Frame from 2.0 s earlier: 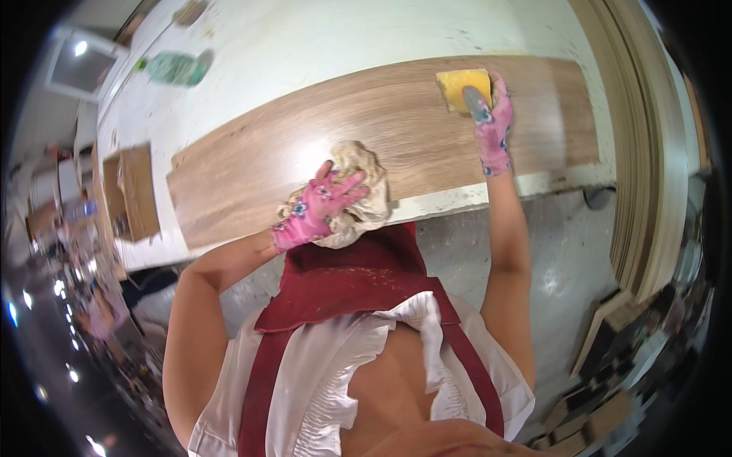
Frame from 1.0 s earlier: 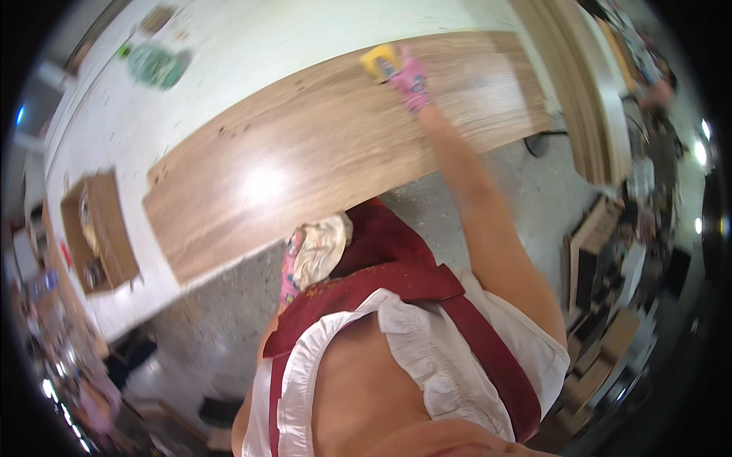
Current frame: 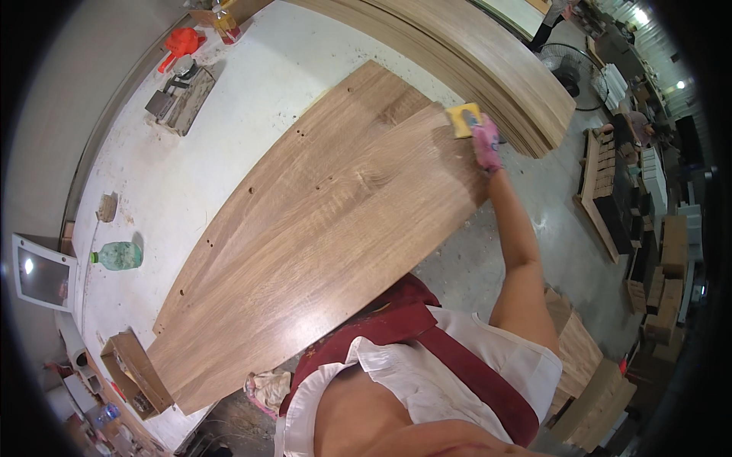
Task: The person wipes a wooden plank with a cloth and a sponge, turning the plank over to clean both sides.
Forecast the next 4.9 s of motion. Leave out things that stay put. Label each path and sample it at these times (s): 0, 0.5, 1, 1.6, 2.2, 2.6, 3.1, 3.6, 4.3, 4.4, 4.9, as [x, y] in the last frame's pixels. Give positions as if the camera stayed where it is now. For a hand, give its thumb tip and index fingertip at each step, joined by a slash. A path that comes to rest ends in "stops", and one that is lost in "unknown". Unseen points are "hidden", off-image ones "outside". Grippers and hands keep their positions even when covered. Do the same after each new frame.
crumpled beige cloth: [268, 390] [275, 331] [387, 88] [431, 58] [479, 120] [326, 179] [265, 277] [208, 273] [231, 310] [208, 284] [266, 298]
yellow sponge: [463, 119] [604, 150] [627, 203] [610, 166] [589, 114] [477, 94] [187, 332] [193, 363] [168, 278] [189, 235] [196, 238]
long wooden plank: [349, 246] [375, 186] [479, 47] [475, 21] [463, 16] [209, 72] stops
left hand: [310, 350]/[311, 348] [284, 290]/[286, 286] [394, 58]/[397, 61] [429, 26]/[433, 28] [464, 70]/[464, 66] [307, 175]/[299, 161] [245, 270]/[234, 254] [231, 283]/[220, 267] [229, 298]/[210, 286] [233, 298]/[213, 283] [272, 296]/[266, 267]
right hand: [473, 124]/[473, 115] [612, 150]/[603, 141] [638, 203]/[632, 193] [619, 170]/[613, 160] [588, 119]/[596, 112] [463, 107]/[448, 102] [191, 338]/[178, 321] [194, 361]/[189, 354] [171, 284]/[174, 273] [189, 245]/[193, 234] [202, 243]/[207, 231]

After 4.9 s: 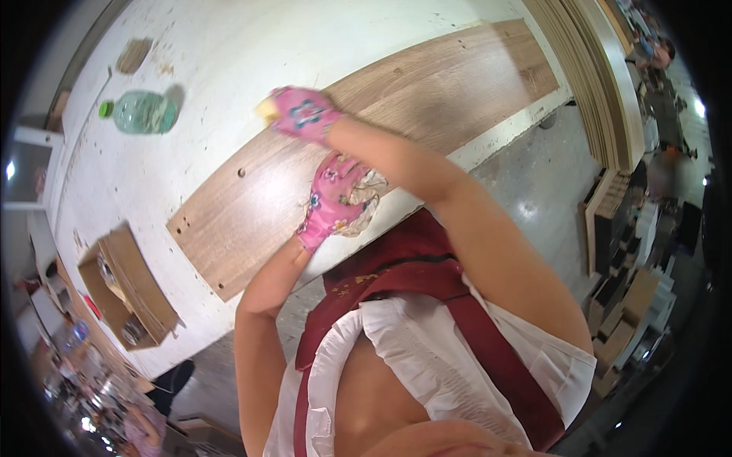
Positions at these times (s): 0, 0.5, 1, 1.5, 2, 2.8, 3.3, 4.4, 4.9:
crumpled beige cloth: [359, 201] [400, 128] [394, 113] [398, 112] [386, 112] [377, 111] [387, 110] [216, 184] [240, 201]
yellow sponge: [268, 110] [358, 45] [442, 15] [495, 5] [537, 37] [514, 107] [515, 112] [428, 167] [250, 287]
left hand: [365, 200]/[373, 164] [398, 145]/[413, 108] [391, 137]/[406, 100] [391, 135]/[409, 97] [388, 133]/[395, 105] [375, 124]/[385, 97] [382, 123]/[397, 102] [217, 184]/[205, 159] [230, 180]/[214, 158]
right hand: [278, 118]/[284, 104] [372, 49]/[378, 42] [517, 8]/[519, 11] [495, 13]/[498, 11] [536, 40]/[534, 34] [508, 113]/[520, 103] [507, 114]/[522, 109] [417, 177]/[429, 159] [263, 295]/[247, 277]

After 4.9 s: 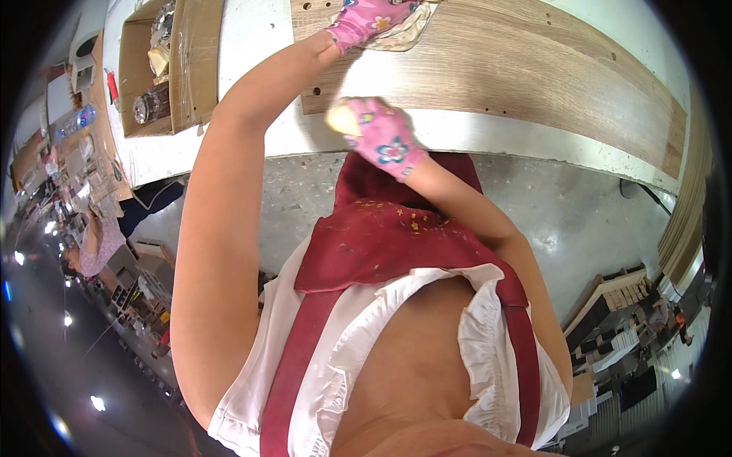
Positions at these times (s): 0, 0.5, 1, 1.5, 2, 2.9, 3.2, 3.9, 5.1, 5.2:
crumpled beige cloth: [403, 25] [428, 21] [428, 134] [453, 99] outside [530, 14] [571, 26] [674, 115] [603, 127] [601, 118]
yellow sponge: [342, 118] [379, 135] outside outside outside [600, 80] [640, 129] [646, 137] [665, 141] [673, 139]
left hand: outside [423, 38]/[435, 9] [429, 135]/[442, 117] [424, 138]/[460, 106] outside outside [576, 21]/[583, 11] [680, 116]/[683, 115] [598, 138]/[613, 127] [595, 116]/[614, 100]
right hand: [349, 136]/[348, 103] [374, 154]/[378, 116] [288, 11]/outside outside outside [598, 83]/[614, 74] [638, 137]/[648, 122] [645, 151]/[647, 123] [685, 173]/[680, 147] [679, 154]/[673, 130]

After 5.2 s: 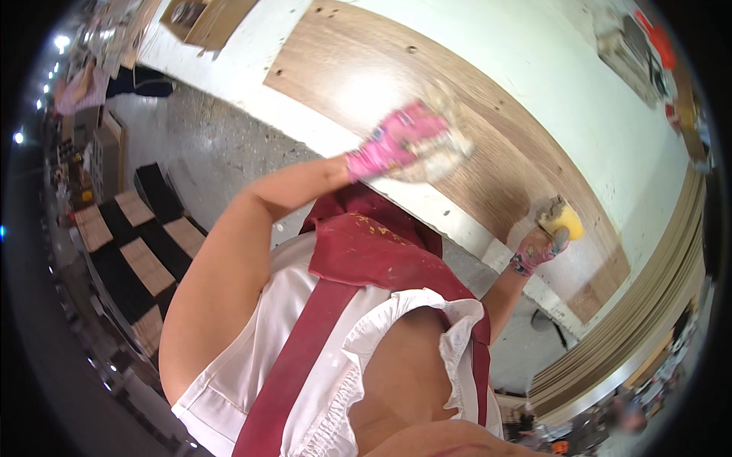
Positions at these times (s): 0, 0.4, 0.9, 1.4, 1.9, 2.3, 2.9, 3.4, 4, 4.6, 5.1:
crumpled beige cloth: [437, 144] [278, 59] [245, 167] [234, 159] [193, 85] [185, 107] [191, 156] [216, 123] [431, 135] [374, 181] [396, 171]
yellow sponge: [563, 219] [567, 178] [478, 123] [477, 118] [668, 217] [607, 350] [565, 366] [564, 270] [229, 114] [300, 7] [552, 154]
long wooden plank: [471, 154] [471, 154] [453, 191] [430, 199] [470, 143] [424, 187] [417, 204] [465, 176] [476, 182] stops
left hand: [435, 145]/[453, 128] [273, 64]/[267, 43] [236, 153]/[231, 142] [230, 151]/[233, 143] [206, 74]/[211, 60] [195, 86]/[202, 66] [201, 142]/[211, 128] [200, 127]/[223, 109] [390, 150]/[409, 142] [374, 184]/[393, 165] [377, 171]/[410, 156]
right hand: [563, 233]/[568, 213] [571, 183]/[577, 172] [480, 124]/[496, 110] [480, 117]/[500, 110] [665, 226]/[681, 234] [593, 374]/[613, 338] [558, 353]/[570, 363] [564, 284]/[571, 267] [236, 117]/[242, 102] [294, 18]/[315, 12] [543, 152]/[554, 161]

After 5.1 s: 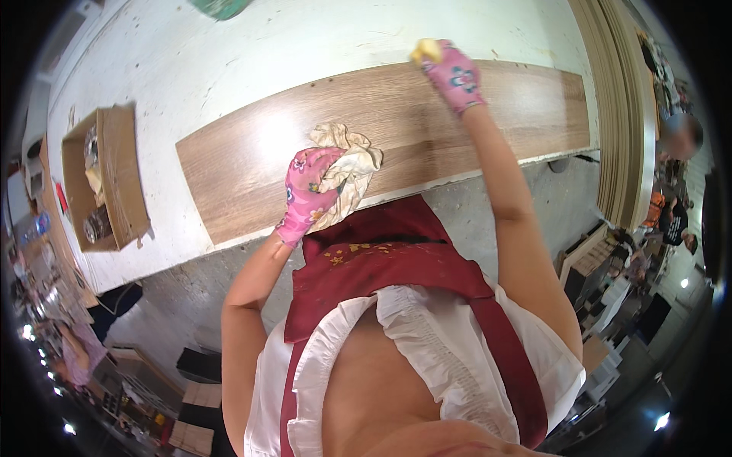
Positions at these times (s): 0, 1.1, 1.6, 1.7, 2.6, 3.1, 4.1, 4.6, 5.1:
crumpled beige cloth: [345, 171] [397, 126] [390, 123] [388, 122] [397, 115] [394, 117] [412, 117] [261, 121] [238, 134]
yellow sponge: [427, 51] [564, 69] [579, 163] [581, 162] [579, 147] [511, 163] [400, 191] [442, 172] [414, 188]
left hand: [334, 185]/[343, 154] [388, 128]/[404, 107] [386, 124]/[395, 108] [384, 121]/[393, 105] [392, 116]/[407, 98] [392, 115]/[404, 95] [408, 110]/[423, 90] [253, 119]/[244, 92] [229, 129]/[218, 109]
right hand: [419, 58]/[433, 54] [566, 68]/[572, 73] [578, 160]/[583, 162] [580, 162]/[586, 163] [578, 147]/[583, 148] [510, 164]/[518, 159] [393, 202]/[411, 183] [434, 173]/[451, 167] [409, 199]/[426, 175]

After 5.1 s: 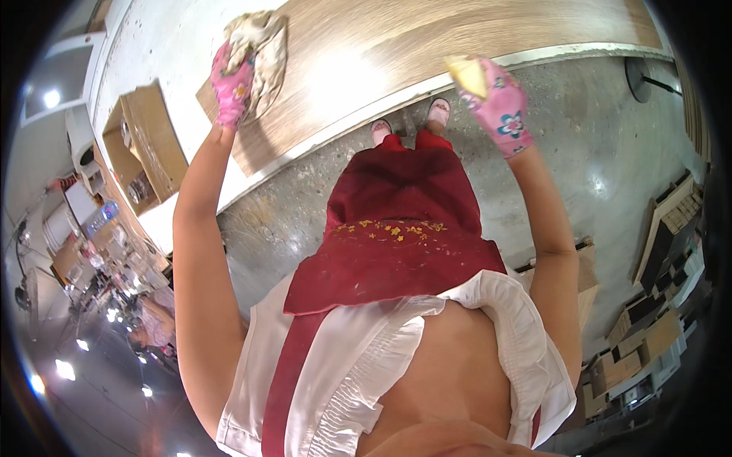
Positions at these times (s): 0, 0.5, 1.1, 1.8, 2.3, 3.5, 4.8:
crumpled beige cloth: [258, 59] [271, 78] [271, 63] [269, 51] [359, 28] [352, 24] [650, 61]
yellow sponge: [465, 74] [260, 175] [448, 77] [441, 50] [525, 33] [654, 47] [591, 157]
left hand: [248, 57]/[231, 43] [250, 46]/[248, 27] [261, 43]/[251, 24] [263, 43]/[252, 23] [347, 33]/[363, 1] [342, 33]/[341, 8] [666, 69]/[666, 68]
right hand: [462, 89]/[476, 57] [279, 181]/[265, 166] [445, 82]/[457, 65] [433, 68]/[444, 47] [522, 47]/[536, 35] [650, 47]/[658, 50] [591, 155]/[600, 160]

